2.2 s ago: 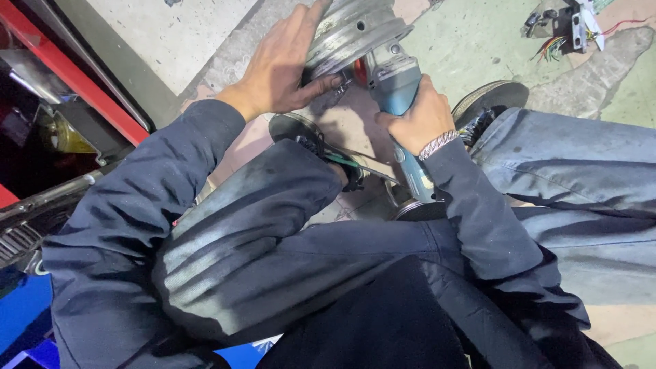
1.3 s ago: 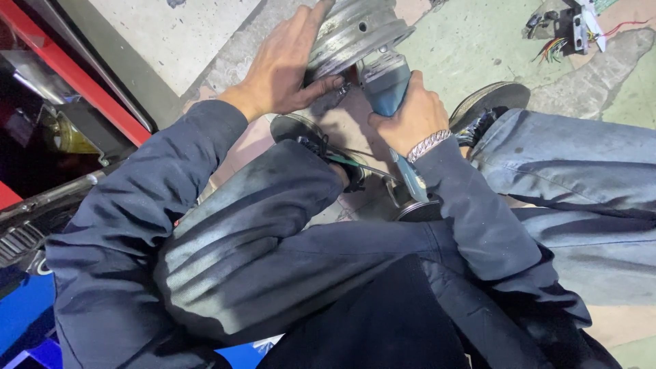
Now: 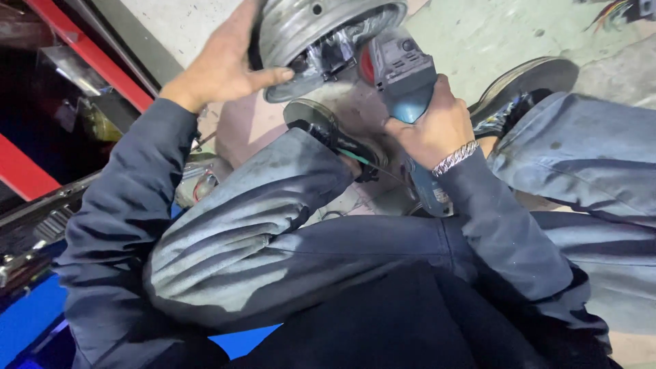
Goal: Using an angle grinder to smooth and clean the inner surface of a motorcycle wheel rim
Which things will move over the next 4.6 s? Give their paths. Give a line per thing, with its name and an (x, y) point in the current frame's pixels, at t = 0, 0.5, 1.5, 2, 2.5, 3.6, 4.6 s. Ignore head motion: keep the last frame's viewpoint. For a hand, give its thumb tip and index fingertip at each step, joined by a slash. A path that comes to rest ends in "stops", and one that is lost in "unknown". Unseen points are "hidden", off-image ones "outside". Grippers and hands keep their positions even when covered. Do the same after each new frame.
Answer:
silver motorcycle wheel rim: (323, 36) (308, 45) (307, 42) (309, 42) (311, 41) (316, 41) (319, 41)
blue angle grinder with red cup brush: (410, 107) (405, 108) (380, 96) (377, 97) (379, 97) (383, 93) (382, 99)
left hand: (284, 78)/outside (261, 96)/outside (284, 78)/(280, 40) (290, 76)/(280, 34) (294, 76)/(282, 29) (299, 75)/(288, 34) (301, 74)/(288, 33)
right hand: (393, 120)/(426, 91) (388, 124)/(418, 87) (366, 110)/(391, 78) (363, 110)/(394, 81) (364, 110)/(398, 80) (366, 106)/(403, 75) (367, 113)/(401, 82)

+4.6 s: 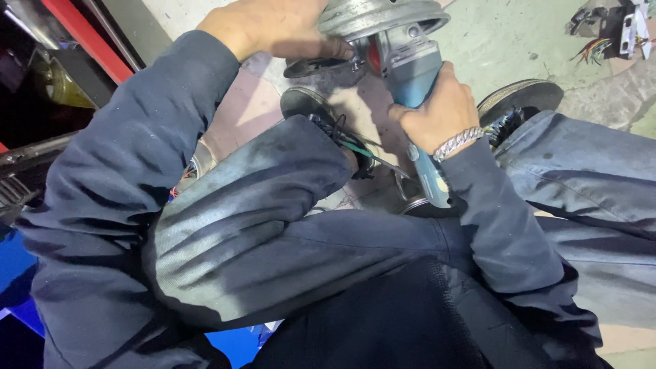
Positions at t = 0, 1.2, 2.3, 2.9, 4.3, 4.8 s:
silver motorcycle wheel rim: (367, 26) (374, 26) (385, 22) (389, 20) hidden (366, 16)
blue angle grinder with red cup brush: (415, 95) (430, 120) (429, 94) (429, 92) (448, 121) (440, 96)
left hand: (344, 56)/(333, 12) (353, 61)/(350, 22) (374, 60)/(368, 29) (374, 58)/(371, 19) unknown
right hand: (399, 107)/(436, 81) (417, 136)/(447, 105) (412, 102)/(453, 73) (415, 104)/(462, 68) (427, 142)/(459, 115) (422, 110)/(450, 76)

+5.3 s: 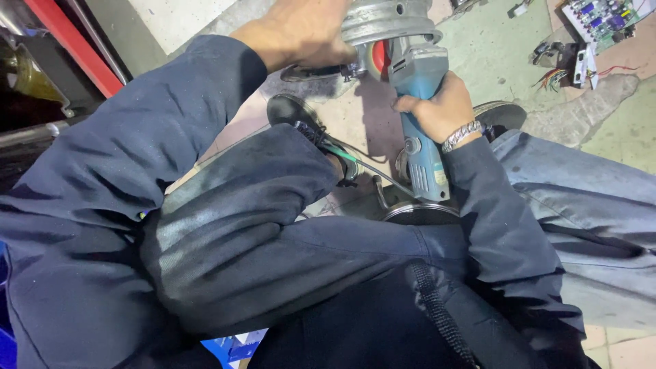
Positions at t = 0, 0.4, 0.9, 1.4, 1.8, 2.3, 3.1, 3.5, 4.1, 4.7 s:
blue angle grinder with red cup brush: (417, 103) (409, 103) (406, 100) (400, 98) (401, 92) (401, 88) (403, 82) (402, 80) (391, 81) (398, 77)
left hand: (347, 53)/(340, 20) (354, 56)/(356, 15) (348, 50)/outside (348, 47)/outside (357, 51)/outside (358, 50)/outside (362, 40)/outside (366, 37)/outside (366, 15)/outside (370, 8)/outside
right hand: (401, 105)/(424, 84) (394, 94)/(411, 81) (393, 100)/(408, 85) (382, 100)/(399, 82) (385, 96)/(405, 77) (386, 92)/(407, 75) (383, 86)/(403, 69) (385, 82)/(407, 65) (369, 95)/(400, 66) (375, 89)/(409, 55)

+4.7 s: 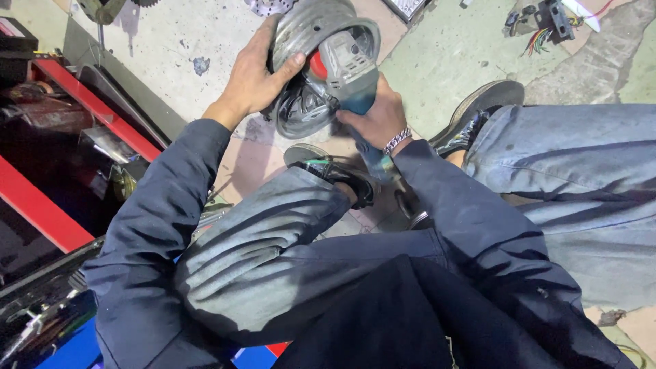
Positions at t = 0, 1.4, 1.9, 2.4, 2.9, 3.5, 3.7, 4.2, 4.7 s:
blue angle grinder with red cup brush: (358, 98) (373, 94) (363, 98) (367, 97) (375, 92) (374, 88) (377, 87) (367, 89) (361, 97)
left hand: (300, 60)/(276, 17) (302, 77)/(273, 21) (304, 75)/(274, 21) (305, 76)/(276, 22) (305, 79)/(277, 25) (305, 75)/(275, 25) stops
right hand: (341, 116)/(360, 77) (356, 95)/(372, 80) (345, 105)/(358, 82) (352, 105)/(365, 88) (358, 102)/(372, 83) (358, 93)/(372, 80) (361, 90)/(372, 77) (350, 90)/(363, 78) (344, 106)/(355, 84)

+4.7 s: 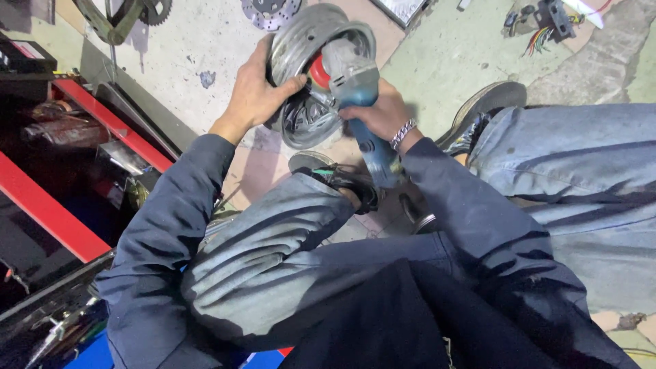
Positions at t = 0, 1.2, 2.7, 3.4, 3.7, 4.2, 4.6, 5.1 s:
silver motorcycle wheel rim: (312, 72) (304, 75) (311, 68) (310, 68) (309, 69) (309, 66) (289, 69) (294, 72)
blue angle grinder with red cup brush: (361, 103) (382, 103) (392, 112) (383, 120) (379, 117) (378, 114) (399, 110) (371, 118)
left hand: (301, 80)/(271, 32) (277, 73)/(251, 37) (273, 93)/(246, 42) (283, 113)/(263, 52) (284, 115)/(262, 58) (282, 115)/(260, 58) (260, 85)/(230, 53) (265, 91)/(230, 45)
right hand: (343, 113)/(355, 90) (365, 117)/(376, 88) (375, 127)/(391, 97) (366, 132)/(387, 108) (362, 125)/(381, 103) (361, 113)/(377, 101) (384, 117)/(398, 99) (359, 133)/(373, 101)

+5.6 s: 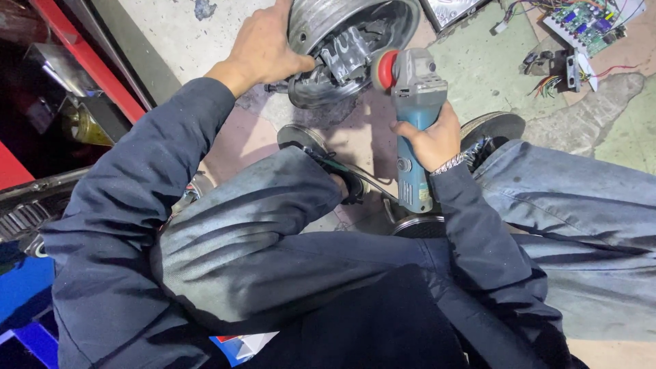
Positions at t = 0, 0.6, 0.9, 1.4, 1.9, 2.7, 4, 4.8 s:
silver motorcycle wheel rim: (348, 46) (327, 63) (342, 73) (335, 64) (336, 65) (341, 60) stops
blue angle grinder with red cup brush: (417, 118) (424, 116) (423, 120) (405, 116) (390, 112) (387, 103) (391, 101) (393, 94)
left hand: (307, 61)/(292, 2) (275, 72)/(272, 65) (288, 77)/(285, 73) (294, 64)/(271, 45) (290, 74)/(273, 42) (296, 70)/(279, 35) (301, 73)/(284, 35) (302, 72)/(287, 31)
right hand: (401, 127)/(424, 103) (407, 124)/(430, 107) (407, 125)/(427, 108) (394, 121)/(407, 106) (379, 116)/(390, 102) (372, 110)/(392, 89) (375, 110)/(394, 89) (377, 107)/(405, 80)

